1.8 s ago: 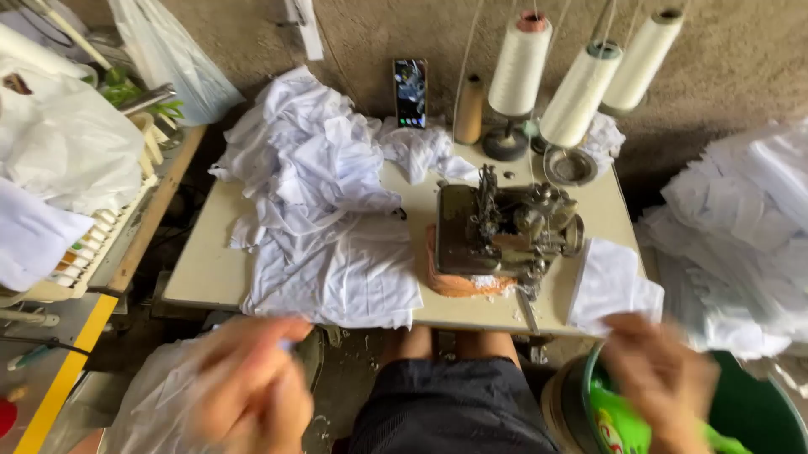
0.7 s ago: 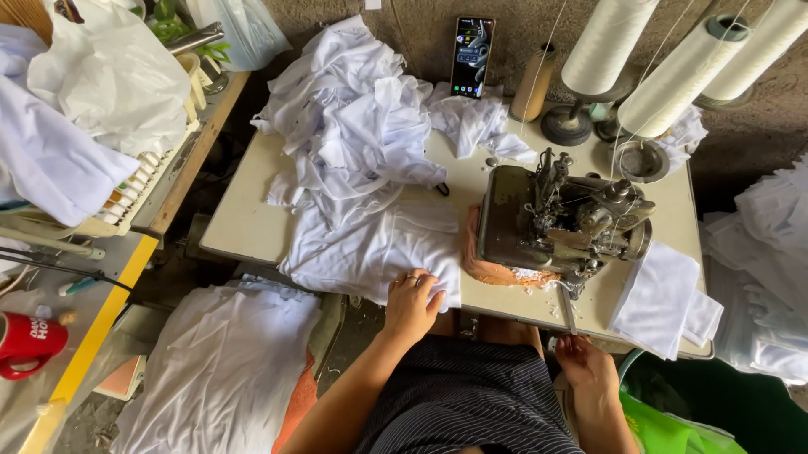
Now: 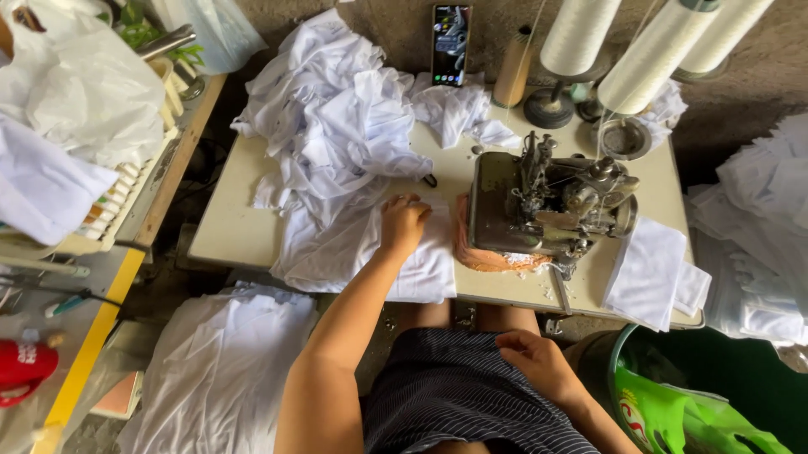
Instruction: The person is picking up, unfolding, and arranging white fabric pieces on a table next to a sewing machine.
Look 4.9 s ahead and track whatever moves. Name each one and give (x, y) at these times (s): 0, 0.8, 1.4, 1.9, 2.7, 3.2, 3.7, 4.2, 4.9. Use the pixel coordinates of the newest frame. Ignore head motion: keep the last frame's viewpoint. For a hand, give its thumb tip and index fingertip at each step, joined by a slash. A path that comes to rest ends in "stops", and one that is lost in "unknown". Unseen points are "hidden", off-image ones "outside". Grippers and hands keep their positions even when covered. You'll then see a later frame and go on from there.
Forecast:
large white fabric panel: (385, 255) (377, 245) (379, 244) (422, 245) (422, 245) (422, 245) (422, 245) (378, 249) (383, 248)
left hand: (427, 211)/(430, 212) (444, 294)/(436, 287) (437, 287)/(434, 285) (443, 128)/(434, 83) (456, 72)/(451, 19) (456, 72)/(448, 25) (433, 231)/(433, 218) (437, 280)/(436, 278) (425, 271)/(433, 270)
right hand: (503, 351)/(495, 342) (447, 286)/(453, 284) (449, 288)/(453, 287) (462, 291)/(464, 288) (471, 287)/(473, 289) (466, 289)/(469, 288) (474, 298)/(467, 284) (459, 286)/(459, 282) (427, 268)/(433, 268)

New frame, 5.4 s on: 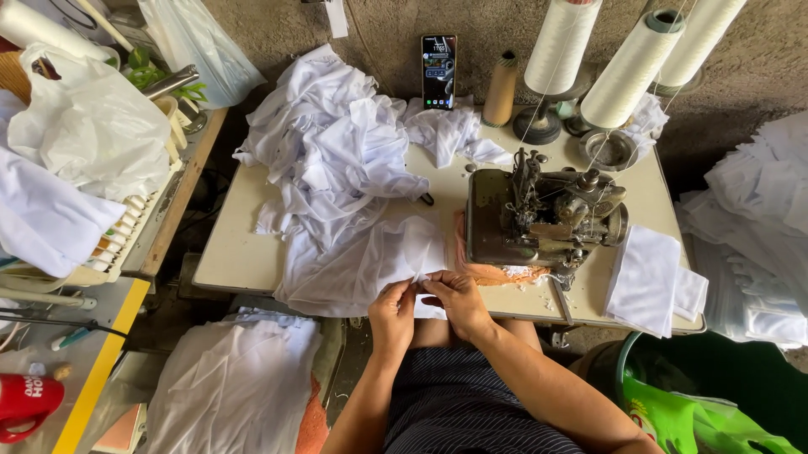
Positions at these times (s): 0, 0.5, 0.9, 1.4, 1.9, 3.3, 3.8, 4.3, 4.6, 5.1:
large white fabric panel: (379, 262) (371, 253) (404, 332) (390, 282) (427, 288) stops
left hand: (414, 285)/(416, 281) (329, 184)/(335, 183) (361, 279)/(364, 267) (375, 195)/(378, 175) (508, 240)/(504, 226) (482, 392)/(505, 359) unknown
right hand: (421, 280)/(419, 283) (419, 301)/(420, 287) (409, 317)/(400, 315) (447, 329)/(440, 326) (474, 316)/(468, 317) (573, 418)/(547, 388) unknown

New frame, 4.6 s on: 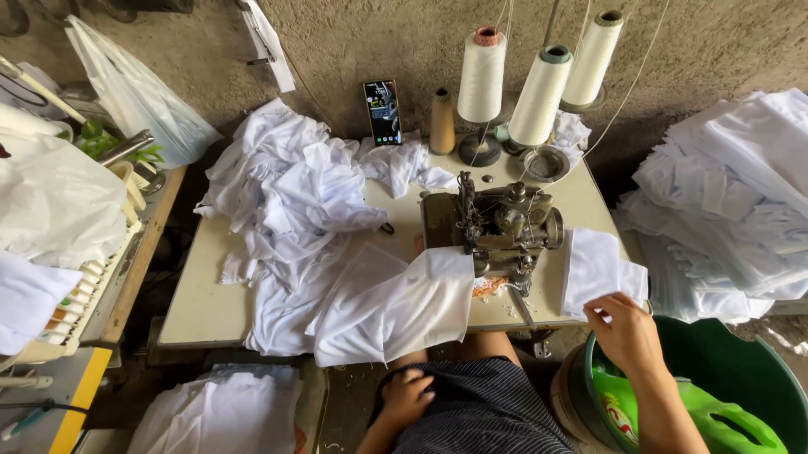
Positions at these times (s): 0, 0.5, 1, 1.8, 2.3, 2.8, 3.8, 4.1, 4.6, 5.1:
white fabric cuff strip: (592, 271) (589, 262) (593, 267) (592, 263) (590, 270) (670, 233) (453, 291) (459, 304) (465, 296) (462, 291)
left hand: (435, 396)/(435, 382) (537, 356)/(542, 353) (583, 291)/(574, 285) (582, 302)/(569, 281) (561, 301)/(569, 298) (577, 308)/(577, 284) (429, 248)/(426, 257) (433, 252)/(433, 255) (453, 255)/(451, 246) (446, 243)/(446, 234)
right hand: (585, 314)/(584, 308) (573, 305)/(577, 307) (588, 299)/(590, 298) (584, 304)/(585, 303) (609, 279)/(606, 280) (682, 222)/(682, 214) (480, 286)/(474, 290) (478, 341)/(466, 333) (482, 348)/(473, 345) (486, 345)/(485, 341)

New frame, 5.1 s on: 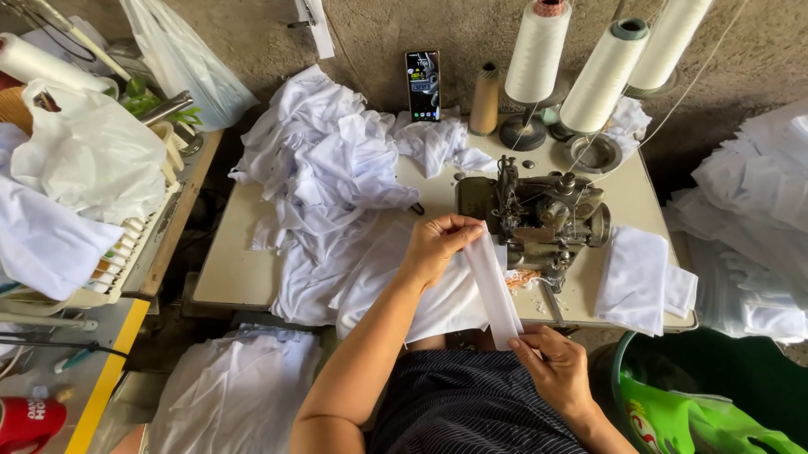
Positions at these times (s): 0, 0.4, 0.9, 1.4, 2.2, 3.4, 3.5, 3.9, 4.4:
large white fabric panel: (423, 300) (423, 300) (423, 300) (427, 295) (432, 284) (447, 260) (445, 258) (441, 250) (435, 233)
white fabric cuff strip: (492, 288) (488, 296) (490, 305) (486, 312) (490, 300) (491, 247) (491, 241) (488, 232) (484, 220)
left hand: (479, 234)/(480, 224) (498, 235)/(495, 229) (487, 243)/(481, 233) (505, 278)/(493, 245) (495, 283)/(507, 266) (492, 273)/(507, 261) (490, 271)/(507, 261) (501, 275)/(502, 265) (501, 257)/(500, 262)
right hand: (512, 345)/(510, 340) (493, 354)/(489, 356) (497, 361)/(511, 377) (486, 357)/(481, 349) (497, 342)/(493, 339) (521, 277)/(505, 269) (518, 278)/(503, 271) (516, 276)/(505, 272) (517, 268)/(503, 264)

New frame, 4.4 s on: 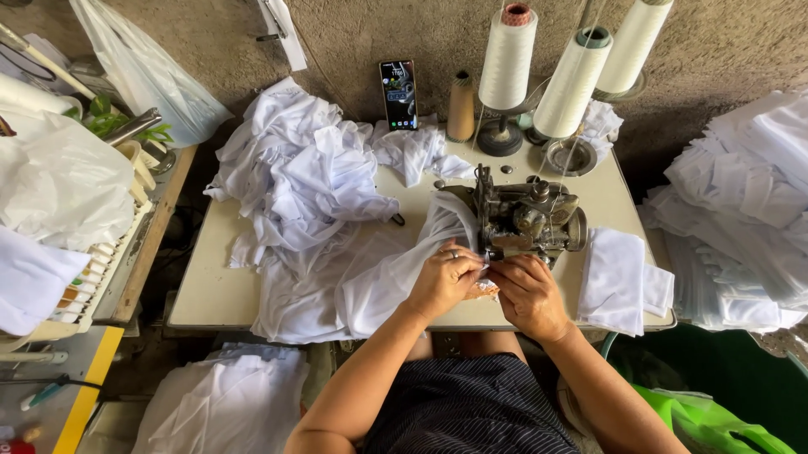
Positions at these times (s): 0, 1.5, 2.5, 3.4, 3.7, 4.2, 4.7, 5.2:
large white fabric panel: (398, 271) (373, 296) (383, 317) (383, 396) (389, 420) (398, 325) (388, 311) (377, 306)
white fabric cuff strip: (465, 230) hidden hidden hidden hidden hidden (329, 280) (326, 279)
left hand: (484, 266)/(483, 271) (443, 243)/(445, 228) (361, 275)/(362, 273) (415, 336)/(408, 329) (367, 406)/(358, 406) (429, 241)/(427, 228) (471, 282)/(476, 268) (504, 291)/(486, 254)
right hand: (499, 277)/(486, 273) (461, 336)/(459, 316) (407, 380)/(392, 359) (404, 348)/(393, 330) (413, 361)/(412, 362) (478, 338)/(450, 326) (460, 332)/(454, 339) (500, 334)/(487, 324)

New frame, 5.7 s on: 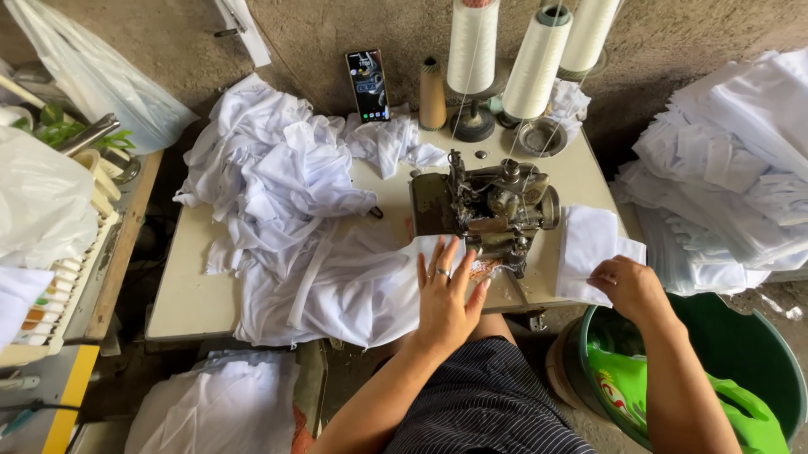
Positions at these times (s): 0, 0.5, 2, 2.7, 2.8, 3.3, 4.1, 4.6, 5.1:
large white fabric panel: (372, 290) (375, 322) (375, 322) (375, 322) (375, 322) (375, 322) (375, 322) (363, 294) (365, 285)
white fabric cuff strip: (587, 252) (617, 248) (453, 285) (449, 310) (445, 299) (451, 302) (460, 301) (461, 323) (462, 295)
left hand: (492, 282)/(477, 254) (544, 303)/(537, 269) (410, 273)/(409, 264) (431, 257)/(417, 252) (423, 246)/(424, 236) (450, 241)/(445, 235) (461, 243)/(454, 235) (493, 279)/(474, 240) (457, 284)/(477, 269)
right hand: (593, 280)/(596, 278) (631, 235)/(631, 240) (497, 282)/(491, 287) (468, 357)/(465, 356) (466, 348)/(460, 348) (462, 356)/(459, 355) (462, 358)/(472, 370) (465, 357)/(463, 338) (470, 350)/(474, 319)

